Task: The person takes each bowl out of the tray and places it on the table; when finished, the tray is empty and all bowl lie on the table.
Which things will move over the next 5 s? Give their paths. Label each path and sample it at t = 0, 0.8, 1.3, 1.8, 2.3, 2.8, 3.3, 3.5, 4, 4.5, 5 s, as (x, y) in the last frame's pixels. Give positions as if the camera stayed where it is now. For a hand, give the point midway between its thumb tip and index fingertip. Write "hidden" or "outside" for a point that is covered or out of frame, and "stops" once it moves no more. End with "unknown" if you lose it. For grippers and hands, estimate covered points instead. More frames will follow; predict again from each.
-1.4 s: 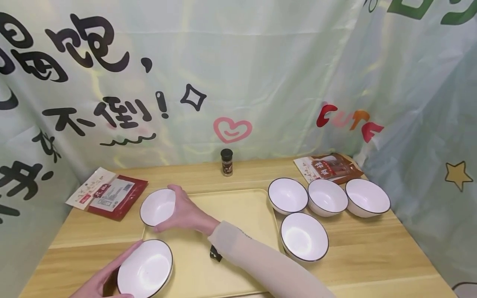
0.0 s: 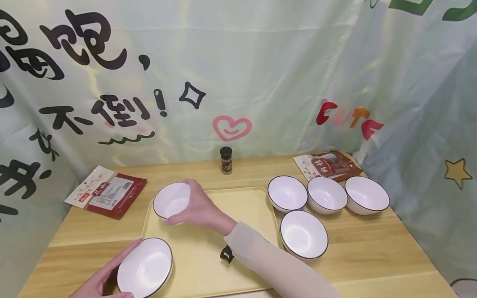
white bowl with black rim: (173, 201) (194, 200) (233, 198) (276, 198) (316, 200) (346, 213) (360, 228) (358, 232) (355, 235) (350, 234) (349, 233)
right hand: (177, 200) (198, 200) (236, 197) (279, 197) (320, 198) (352, 212) (368, 226) (366, 230) (363, 233) (356, 232) (356, 231)

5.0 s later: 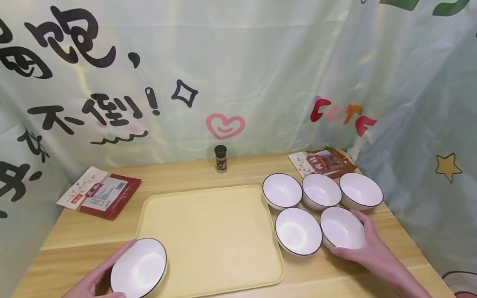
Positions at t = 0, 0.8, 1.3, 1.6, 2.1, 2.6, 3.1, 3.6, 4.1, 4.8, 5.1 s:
white bowl with black rim: (139, 268) (139, 268) (139, 268) (139, 268) (139, 268) (139, 268) (139, 268) (139, 269) (141, 270) (177, 243) (194, 233)
left hand: (135, 265) (129, 247) (125, 230) (129, 217) (145, 218) (147, 225) stops
right hand: (350, 227) (347, 210) (306, 209) (277, 212) (225, 221) (169, 250) (145, 266) (142, 269) (144, 272) (180, 244) (198, 234)

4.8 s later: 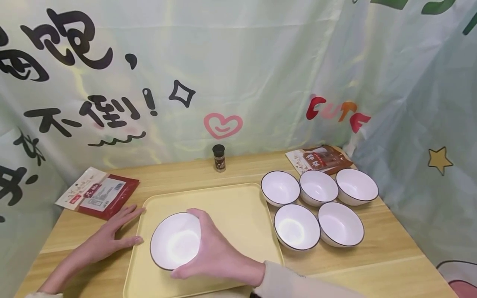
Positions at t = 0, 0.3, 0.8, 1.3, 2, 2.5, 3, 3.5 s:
white bowl with black rim: (177, 242) (194, 232) (228, 212) (276, 196) (348, 191) (380, 202) (392, 213) (393, 223)
right hand: (181, 242) (198, 233) (234, 212) (281, 195) (355, 188) (388, 200) (401, 208) (402, 221)

